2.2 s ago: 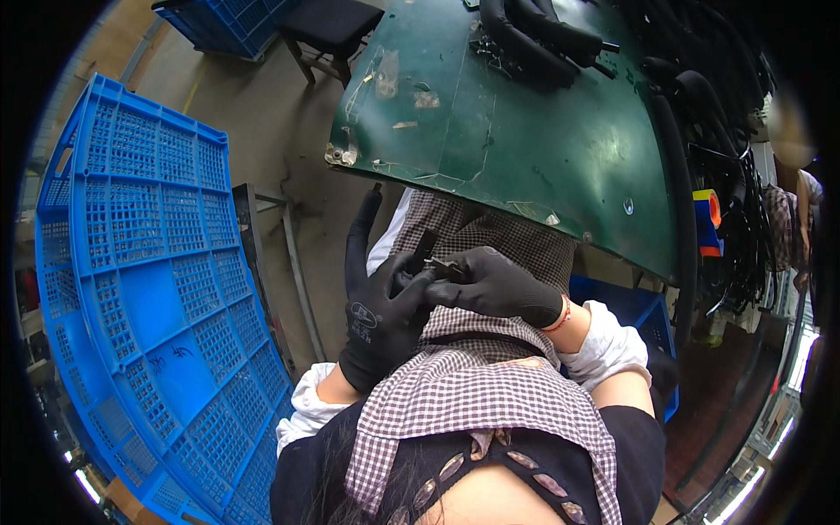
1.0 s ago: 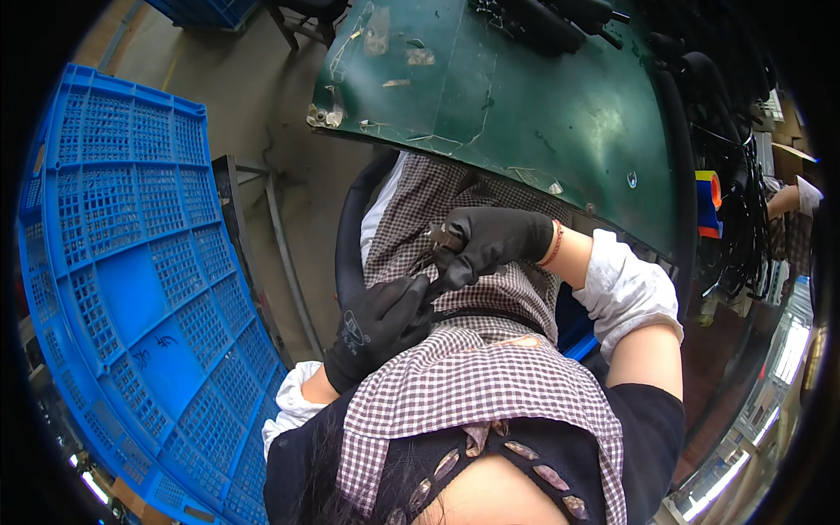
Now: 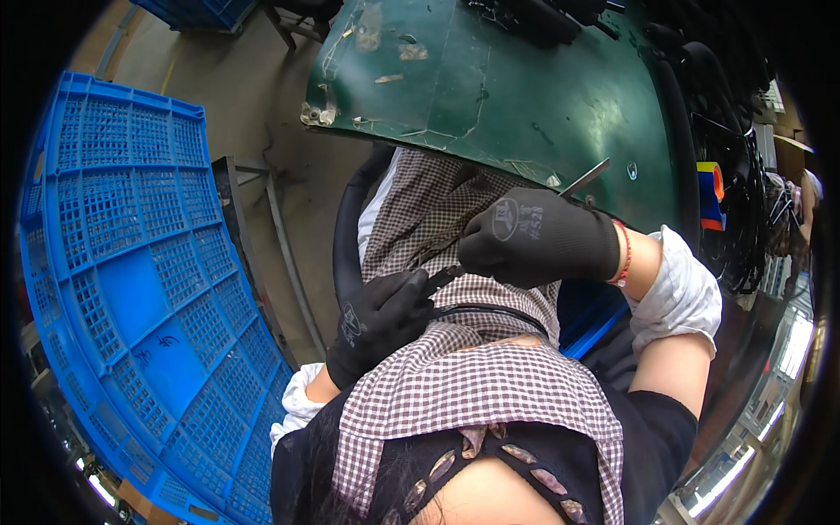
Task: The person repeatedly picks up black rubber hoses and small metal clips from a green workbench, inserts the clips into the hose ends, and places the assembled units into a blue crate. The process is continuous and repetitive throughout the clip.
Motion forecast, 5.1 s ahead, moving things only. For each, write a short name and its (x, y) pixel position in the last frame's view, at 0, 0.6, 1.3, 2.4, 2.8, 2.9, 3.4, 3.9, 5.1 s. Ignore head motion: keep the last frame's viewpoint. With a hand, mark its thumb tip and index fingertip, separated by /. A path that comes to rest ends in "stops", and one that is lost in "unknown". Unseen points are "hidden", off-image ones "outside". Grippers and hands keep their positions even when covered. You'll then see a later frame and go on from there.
black padded curved hose: (346, 256) (259, 107) (688, 417) hidden hidden hidden hidden hidden hidden
black padded curved hose: (517, 12) (517, 12) (517, 12) outside outside outside (436, 247) (444, 337) (355, 310)
flat metal insertion tool: (532, 217) (594, 186) hidden (611, 108) (570, 66) (583, 75) (636, 62) (632, 253) (544, 231)
left hand: (416, 301)/(416, 270) (110, 358)/(92, 309) (571, 158)/(584, 144) outside (436, 1)/outside (418, 18)/outside (96, 326)/(99, 166) (308, 228)/(275, 192) (158, 247)/(147, 239)
right hand: (490, 258)/(481, 252) (501, 202)/(476, 165) (684, 411)/(685, 421) (584, 79)/(587, 83) (552, 52)/(557, 49) (557, 55)/(564, 52) (613, 55)/(592, 50) (617, 234)/(608, 259) (518, 217)/(517, 222)

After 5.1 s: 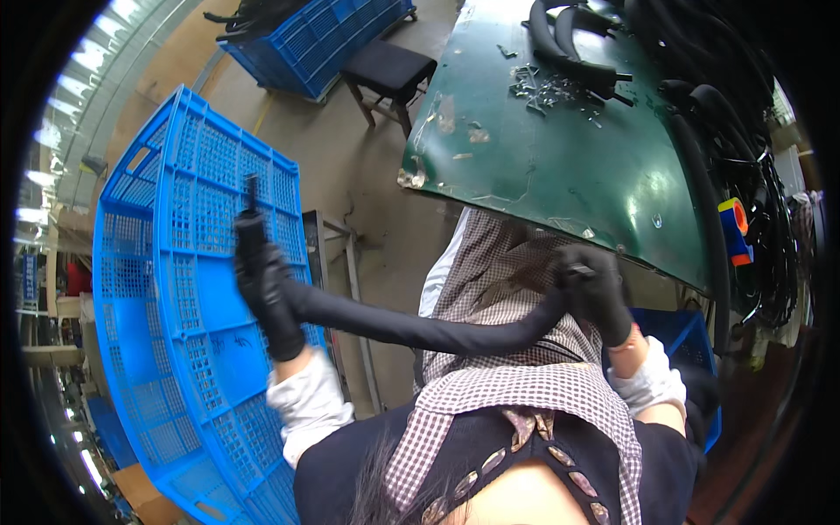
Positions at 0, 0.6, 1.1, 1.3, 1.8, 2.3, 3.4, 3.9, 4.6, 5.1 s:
black padded curved hose: (427, 333) (322, 323) (415, 280) (411, 268) (418, 257) (415, 271) (421, 294) (425, 291) (423, 297) (421, 300)
flat metal insertion tool: (579, 272) (523, 219) (570, 117) (581, 117) (525, 288) (492, 282) (513, 272) (522, 300) (541, 316) (534, 320)
small metal spring clip: hidden hidden hidden (559, 102) (463, 286) (480, 293) (496, 306) (499, 318) stops
left hand: (264, 259)/(254, 250) (206, 348)/(196, 277) (399, 289)/(390, 262) (426, 286)/(417, 259) (466, 299)/(466, 273) (475, 307)/(477, 292) (488, 341)/(484, 305) (490, 349)/(486, 314) (487, 357)/(487, 315) (496, 354)/(495, 318)
right hand: (558, 261)/(558, 267) (485, 213)/(489, 193) (539, 109)/(545, 109) (554, 109)/(557, 108) (499, 302)/(479, 278) (473, 312)/(481, 293) (502, 310)/(511, 308) (510, 333)/(500, 315) (528, 323)/(514, 310) (517, 329)/(510, 316)

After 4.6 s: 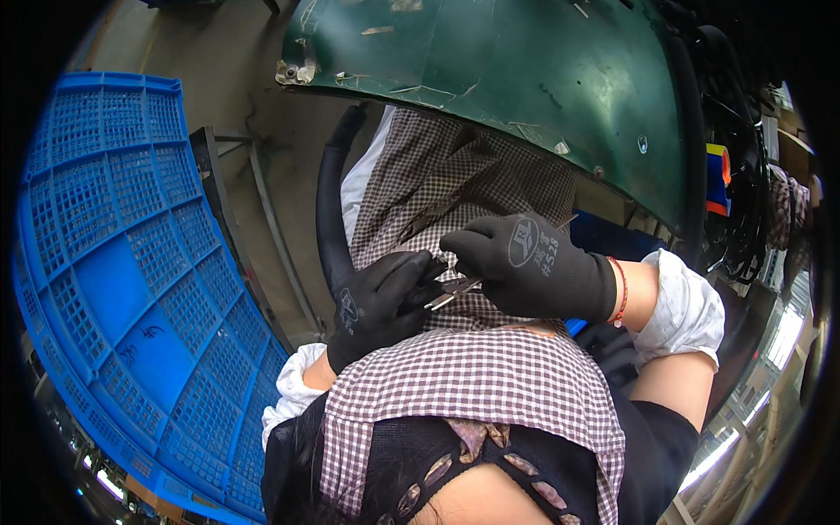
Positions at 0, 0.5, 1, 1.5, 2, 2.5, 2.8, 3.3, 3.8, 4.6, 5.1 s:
black padded curved hose: (332, 236) (330, 239) (329, 239) (332, 247) (318, 255) (244, 323) (322, 344) (335, 175) (312, 179) (322, 216) (324, 218)
flat metal insertion tool: (499, 265) (488, 264) (542, 218) (528, 211) (541, 204) (520, 139) (501, 135) (470, 89) (584, 4) (440, 224) (446, 219)
small metal spring clip: hidden hidden hidden hidden hidden hidden hidden hidden outside (408, 234) (420, 241)
left hand: (425, 303)/(422, 255) (436, 298)/(433, 256) (441, 296)/(422, 251) (438, 306)/(431, 265) (411, 295)/(415, 258) (130, 469)/(134, 474) (113, 359)/(103, 325) (407, 267)/(385, 184) (367, 211)/(336, 159) (406, 252)/(397, 221) (415, 261)/(406, 231)
right hand: (480, 272)/(461, 255) (464, 275)/(454, 257) (504, 248)/(495, 236) (484, 267)/(484, 259) (502, 251)/(488, 245) (452, 161)/(447, 108) (461, 185)/(453, 173) (408, 86)/(429, 76) outside/(571, 6) (405, 259)/(425, 223) (414, 262)/(427, 246)

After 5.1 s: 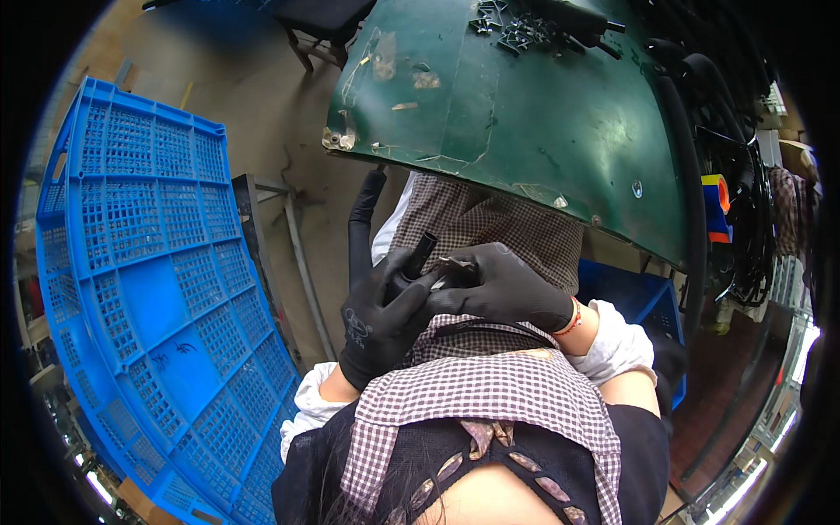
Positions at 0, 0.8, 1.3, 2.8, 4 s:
black padded curved hose: (360, 262) (361, 276) (363, 275) (501, 260) hidden
flat metal insertion tool: (459, 265) (463, 249) (534, 236) (602, 234) hidden
left hand: (434, 302)/(427, 276) (435, 323)/(428, 287) (434, 322)/(425, 287) (394, 131)/(404, 63) (524, 102)/(521, 79)
right hand: (433, 300)/(444, 288) (457, 298)/(462, 293) (490, 263)/(489, 258) (513, 258)/(515, 230) (684, 387)/(682, 403)

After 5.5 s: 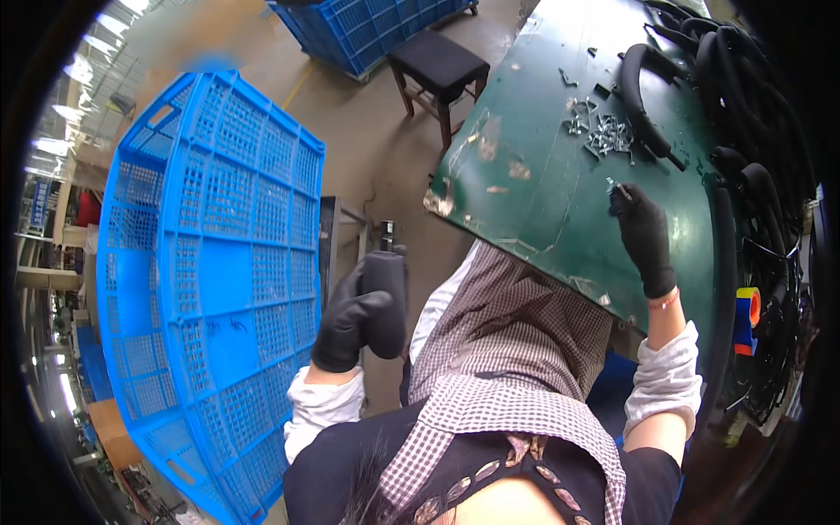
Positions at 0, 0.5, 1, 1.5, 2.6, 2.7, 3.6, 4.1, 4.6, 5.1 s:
black padded curved hose: (385, 315) (420, 319) (420, 310) (426, 319) (431, 324) (430, 327) (432, 324) (430, 324) (430, 322) (414, 337)
flat metal insertion tool: (626, 199) (520, 355) (508, 342) (517, 355) (532, 363) (530, 367) (581, 349) (586, 344) (584, 360) (627, 307)
small metal spring clip: (610, 186) (483, 323) (493, 345) (503, 364) (511, 376) (511, 377) hidden hidden hidden hidden
left hand: (383, 298)/(390, 260) (463, 344)/(468, 304) (484, 355)/(486, 334) (490, 377)/(498, 359) (489, 418)/(504, 375) (488, 420)/(506, 378) (492, 405)/(506, 364) (491, 408)/(507, 369) (484, 416)/(501, 378) (388, 382)/(386, 342)
right hand: (616, 200)/(614, 192) (496, 341)/(496, 320) (479, 360)/(490, 332) (492, 383)/(503, 355) (516, 398)/(519, 385) (517, 401)/(520, 390) (551, 371)/(547, 365) (546, 374)/(541, 367) (534, 392)/(535, 386) (577, 312)/(584, 296)

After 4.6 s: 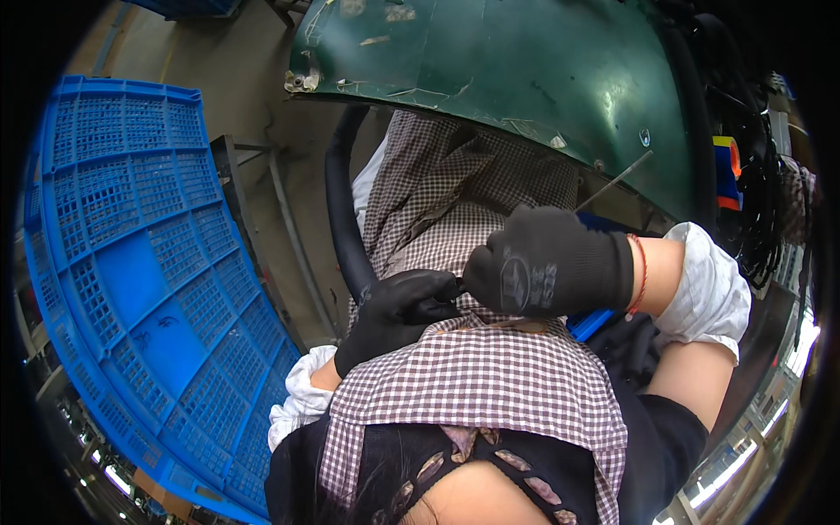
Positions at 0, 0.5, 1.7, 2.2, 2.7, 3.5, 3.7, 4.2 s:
black padded curved hose: (343, 230) (323, 256) (331, 155) (317, 170) (323, 205) (326, 234) stops
flat metal insertion tool: (554, 226) (598, 145) (561, 18) (560, 58) (448, 196) (438, 229) (444, 222) (447, 222)
small metal spring clip: hidden hidden hidden (506, 36) (413, 208) (428, 225) (432, 229) (440, 239)
left hand: (447, 327)/(451, 272) (315, 322)/(287, 276) (370, 216)/(332, 158) (364, 206)/(370, 171) (439, 244)/(415, 203) (426, 243)/(431, 217) (425, 240)/(426, 219) (420, 256)/(420, 226)
right hand: (499, 282)/(499, 274) (527, 161)/(532, 139) (517, 8)/(533, 0) (511, 32)/(510, 40) (429, 206)/(399, 139) (436, 234)/(409, 171) (428, 243)/(415, 177) (419, 264)/(433, 238)

